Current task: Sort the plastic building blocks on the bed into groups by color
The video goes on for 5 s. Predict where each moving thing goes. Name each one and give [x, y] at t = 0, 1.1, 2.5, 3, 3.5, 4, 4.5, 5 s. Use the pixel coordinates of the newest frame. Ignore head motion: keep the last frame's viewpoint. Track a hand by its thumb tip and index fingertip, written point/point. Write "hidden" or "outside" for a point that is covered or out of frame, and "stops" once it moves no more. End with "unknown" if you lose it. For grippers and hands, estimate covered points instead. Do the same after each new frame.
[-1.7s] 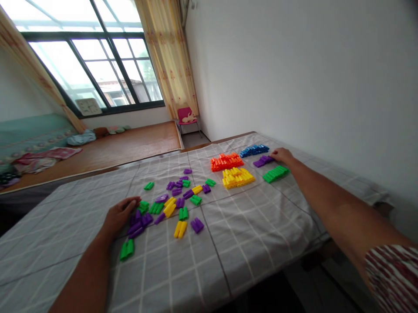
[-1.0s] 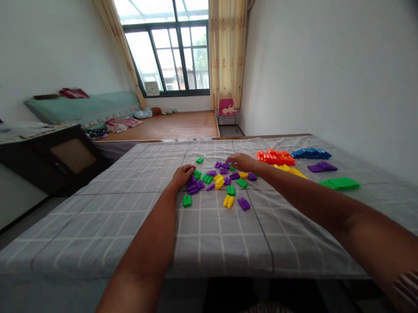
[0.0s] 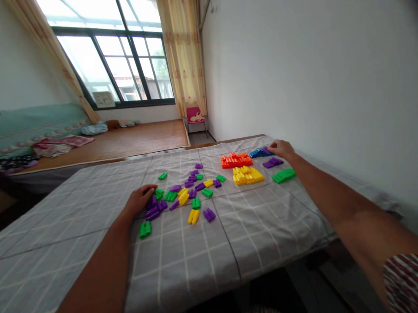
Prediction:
purple building block: [152, 214] [152, 214] [152, 214] [152, 214] [152, 214] [152, 214] [152, 216] [183, 196]
right hand: [265, 149]/[269, 149] [196, 183]/[195, 184] unknown

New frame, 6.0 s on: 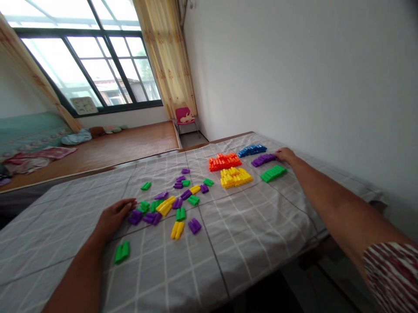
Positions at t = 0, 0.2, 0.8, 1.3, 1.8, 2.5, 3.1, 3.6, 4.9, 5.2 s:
purple building block: [135, 217] [135, 217] [135, 217] [134, 221] [156, 206] [176, 191] [183, 175] [260, 141] hidden hidden
green building block: [122, 252] [122, 252] [122, 252] [122, 252] [122, 252] [122, 252] [145, 206] [146, 202] stops
left hand: [135, 204]/[136, 200] [135, 204]/[137, 201] [137, 206]/[143, 203] [134, 206]/[140, 202] [141, 206]/[151, 199] [138, 219]/[141, 214] [152, 206]/[152, 198] [141, 200]/[144, 198] stops
right hand: [273, 154]/[275, 156] [276, 148]/[276, 152] [162, 201]/[161, 199] [138, 220]/[136, 214] [161, 211]/[151, 209] [176, 199]/[177, 194] [185, 176]/[185, 176] [256, 143]/[257, 145] [207, 172]/[204, 170] [187, 181]/[182, 181]

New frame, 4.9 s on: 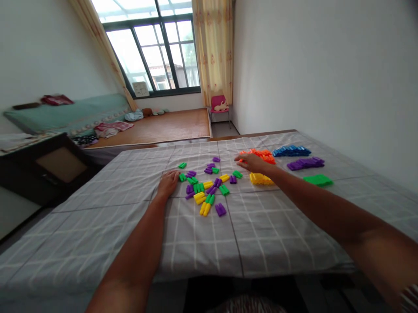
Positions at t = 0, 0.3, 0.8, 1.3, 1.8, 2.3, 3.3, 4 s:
purple building block: [211, 166] [211, 166] [211, 168] [245, 156] [314, 156] hidden hidden hidden
right hand: [238, 163]/[235, 161] [217, 168]/[212, 166] [211, 167]/[210, 168] [247, 156]/[246, 156] [311, 155]/[315, 155] [276, 147]/[276, 147] [197, 177]/[190, 174] unknown

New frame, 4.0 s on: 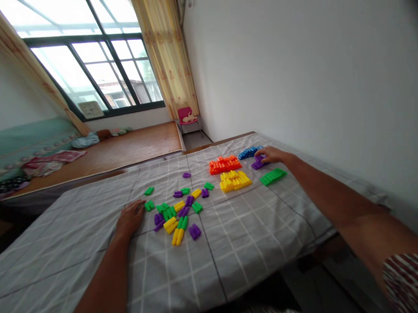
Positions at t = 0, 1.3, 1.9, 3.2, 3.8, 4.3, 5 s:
purple building block: [159, 218] [159, 218] [160, 220] [244, 154] [265, 154] hidden hidden

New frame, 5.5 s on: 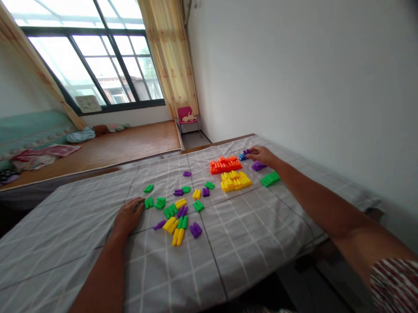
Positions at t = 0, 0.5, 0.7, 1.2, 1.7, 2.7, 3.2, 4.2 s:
purple building block: [247, 152] [277, 159] [280, 160] [280, 161] [280, 161] [280, 161] [280, 161] hidden
purple building block: [178, 192] [178, 192] [178, 192] [178, 192] [178, 194] [206, 180] [238, 171] [281, 159]
right hand: [247, 157]/[247, 155] [279, 158]/[281, 160] [283, 157]/[283, 160] [217, 173]/[215, 172] [178, 198]/[176, 194] [202, 178]/[205, 174] unknown

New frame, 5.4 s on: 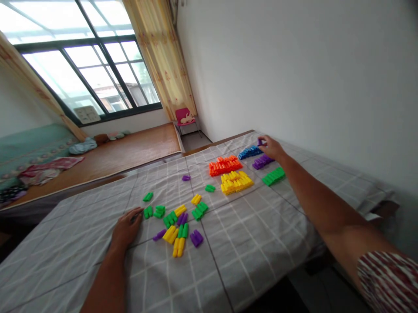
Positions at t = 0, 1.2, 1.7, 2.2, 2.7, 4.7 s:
purple building block: [261, 142] [287, 155] stops
right hand: [260, 149]/[257, 140] [289, 158]/[285, 150] [289, 157]/[285, 153] [293, 154]/[291, 146] [273, 150]/[269, 153] unknown

